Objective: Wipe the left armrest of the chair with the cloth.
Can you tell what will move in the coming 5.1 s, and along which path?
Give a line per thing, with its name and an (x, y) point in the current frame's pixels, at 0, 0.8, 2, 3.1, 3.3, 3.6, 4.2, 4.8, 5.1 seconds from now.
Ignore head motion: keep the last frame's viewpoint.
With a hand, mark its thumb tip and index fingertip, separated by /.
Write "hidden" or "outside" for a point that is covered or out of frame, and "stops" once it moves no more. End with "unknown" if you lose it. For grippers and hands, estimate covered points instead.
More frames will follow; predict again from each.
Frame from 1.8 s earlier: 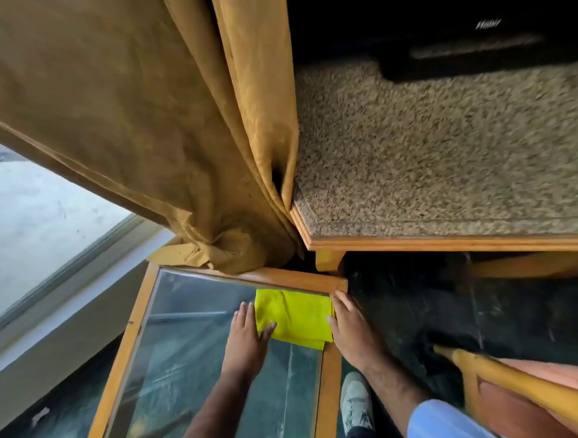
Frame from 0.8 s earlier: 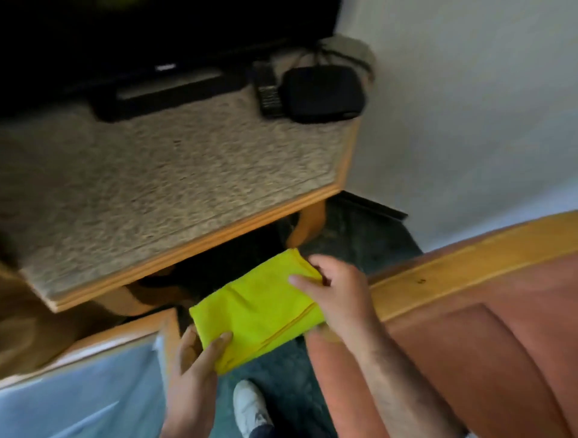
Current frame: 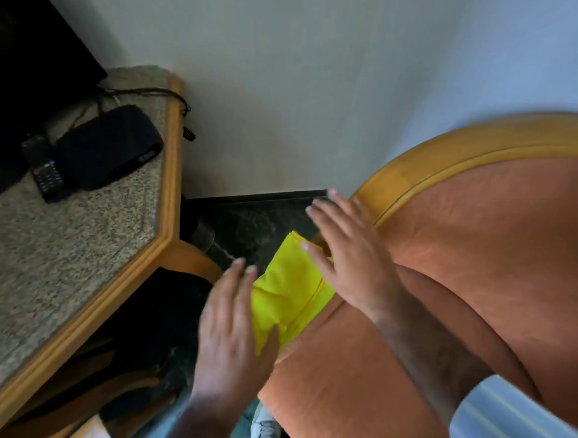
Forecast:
yellow cloth: (287, 291) (293, 275) (275, 294) (285, 284) (246, 324) (281, 286) (286, 300) (292, 305) (460, 373)
left hand: (276, 321)/(248, 272) (325, 298)/(313, 253) (304, 322)/(298, 282) (308, 310)/(306, 273) (274, 345)/(276, 309) (308, 302)/(303, 266) (288, 294)/(265, 248) (263, 306)/(260, 309) (413, 396)/(426, 394)
right hand: (306, 240)/(314, 208) (315, 213)/(327, 187) (319, 212)/(328, 187) (316, 213)/(328, 187) (316, 213)/(328, 187) (316, 214)/(327, 189) (314, 222)/(328, 198) (316, 298)/(323, 296) (495, 359)/(529, 366)

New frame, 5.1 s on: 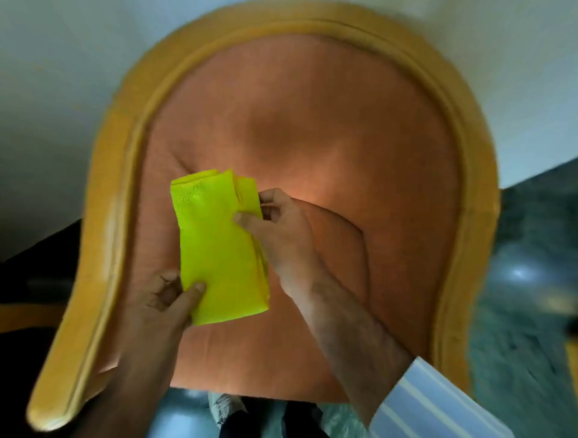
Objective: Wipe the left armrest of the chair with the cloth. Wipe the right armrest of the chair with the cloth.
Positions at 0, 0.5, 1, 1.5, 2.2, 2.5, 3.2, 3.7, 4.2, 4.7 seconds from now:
yellow cloth: (220, 247) (479, 334) (476, 370) (466, 393) (463, 355) (463, 393) (469, 394) (472, 417) (463, 369) (470, 328)
left hand: (213, 287)/(213, 279) (449, 373)/(448, 363) (476, 331)/(460, 302) (498, 270)/(511, 229) (508, 276)/(519, 229) (503, 275)/(517, 229) (507, 275)/(517, 228) (503, 275)/(519, 229) (508, 276)/(518, 229) (509, 277)/(512, 229)
right hand: (248, 221)/(258, 211) (500, 311)/(515, 301) (490, 359)/(522, 341) (423, 396)/(450, 368) (418, 353)/(451, 337) (428, 405)/(447, 379) (440, 396)/(455, 371) (443, 428)/(451, 397) (438, 396)/(453, 369) (441, 342)/(455, 316)

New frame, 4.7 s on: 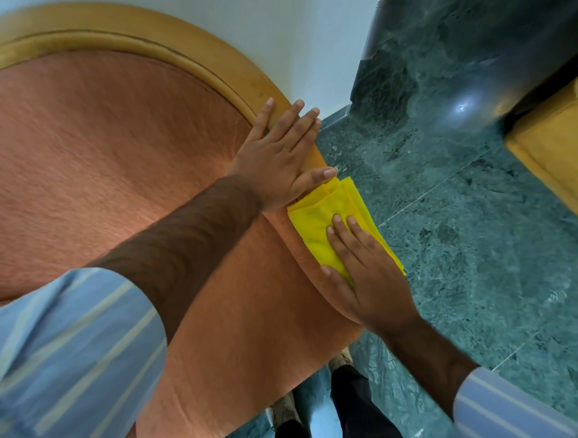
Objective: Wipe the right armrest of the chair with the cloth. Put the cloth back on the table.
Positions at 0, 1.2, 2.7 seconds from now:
yellow cloth: (343, 233) (133, 254) outside
left hand: (330, 168)/(314, 118) (82, 288)/(72, 282) outside
right hand: (326, 266)/(331, 231) (180, 251)/(189, 228) outside

